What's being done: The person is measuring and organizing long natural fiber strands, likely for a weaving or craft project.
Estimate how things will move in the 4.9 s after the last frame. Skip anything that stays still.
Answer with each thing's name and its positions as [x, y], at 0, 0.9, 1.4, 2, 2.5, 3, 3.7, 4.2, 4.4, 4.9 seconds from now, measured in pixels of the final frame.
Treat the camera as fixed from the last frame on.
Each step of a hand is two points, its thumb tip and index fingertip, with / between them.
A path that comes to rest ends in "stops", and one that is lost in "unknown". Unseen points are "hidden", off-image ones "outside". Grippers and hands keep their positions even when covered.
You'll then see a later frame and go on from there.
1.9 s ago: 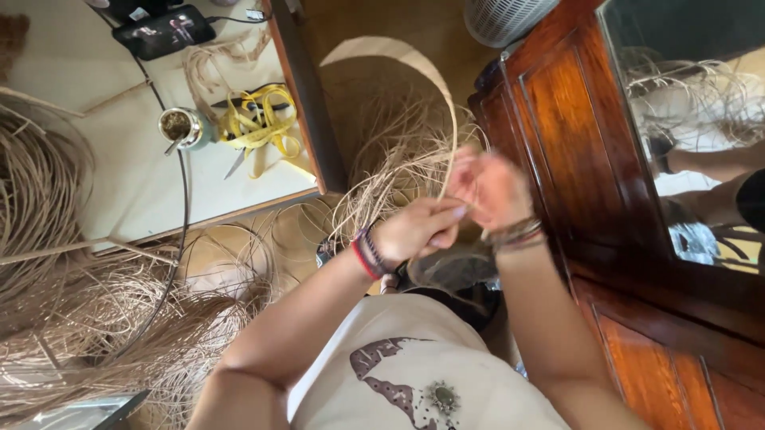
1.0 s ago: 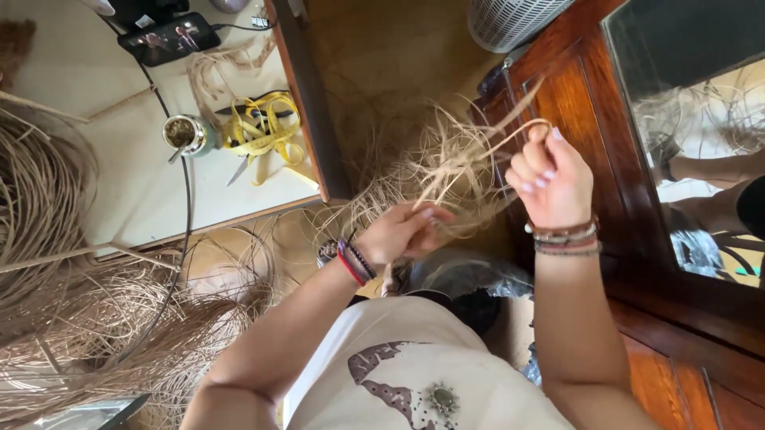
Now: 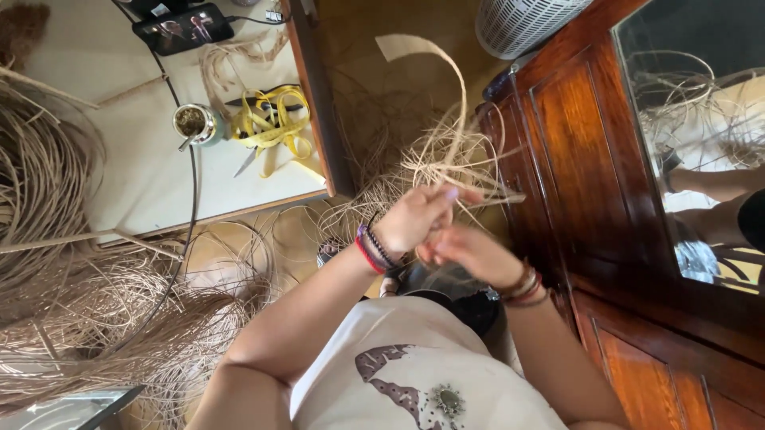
long tan fiber strand: [453, 155] [442, 180] [423, 160] [449, 185] [389, 207] [299, 269] [258, 304] [254, 353] [241, 371] [199, 356]
left hand: [450, 191]/[465, 205] [450, 236]/[453, 258] [434, 173]/[455, 176] [455, 244]/[452, 214] [398, 214]/[413, 209] [218, 258]/[239, 243] [219, 297]/[239, 284] [228, 348]/[203, 330] [183, 365]/[184, 365] [208, 373]/[154, 321]
right hand: [442, 238]/[434, 247] [480, 179]/[447, 170] [430, 252]/[426, 268] [440, 198]/[434, 218] [411, 256]/[416, 272] [373, 282]/[373, 292] [281, 307]/[285, 321] [258, 324]/[250, 323] [255, 326]/[244, 327] [207, 350]/[204, 348]

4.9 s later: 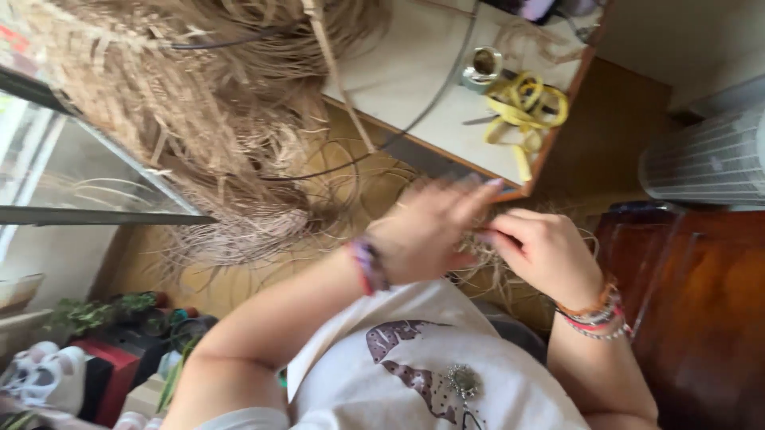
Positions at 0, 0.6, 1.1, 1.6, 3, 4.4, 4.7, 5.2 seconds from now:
long tan fiber strand: [480, 236] [413, 222] [391, 227] [393, 224] [356, 216] [343, 172] stops
left hand: [463, 255]/[482, 179] [404, 245]/[411, 163] [388, 245]/[390, 171] [394, 240]/[390, 181] [358, 231]/[346, 170] [284, 181]/[294, 185] [284, 181]/[293, 184] [292, 186]/[300, 187]
right hand: [495, 239]/[492, 234] [429, 215]/[426, 215] [406, 214]/[404, 214] [399, 212]/[398, 213] [370, 208]/[363, 204] [396, 154]/[391, 168] [399, 151]/[403, 155] [392, 151]/[398, 155]

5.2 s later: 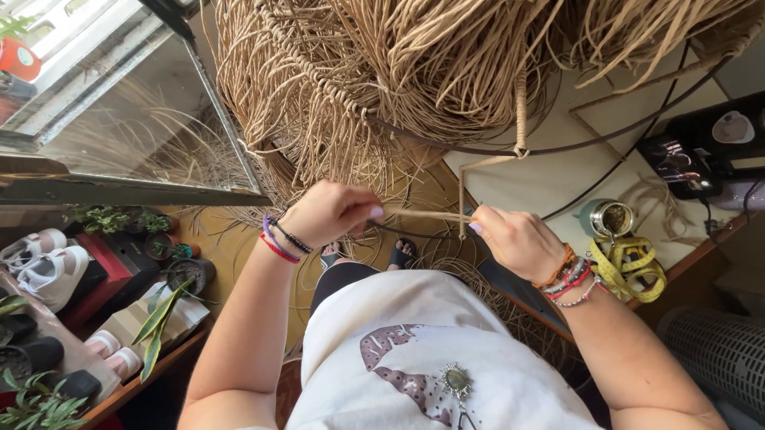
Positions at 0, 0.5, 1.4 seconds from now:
long tan fiber strand: [426, 215] [435, 119] [464, 182]
left hand: [376, 210]/[380, 212] [436, 214]/[440, 190] [463, 186]/[462, 169]
right hand: [478, 222]/[480, 226] [475, 140]/[466, 125] [463, 214]/[465, 212]

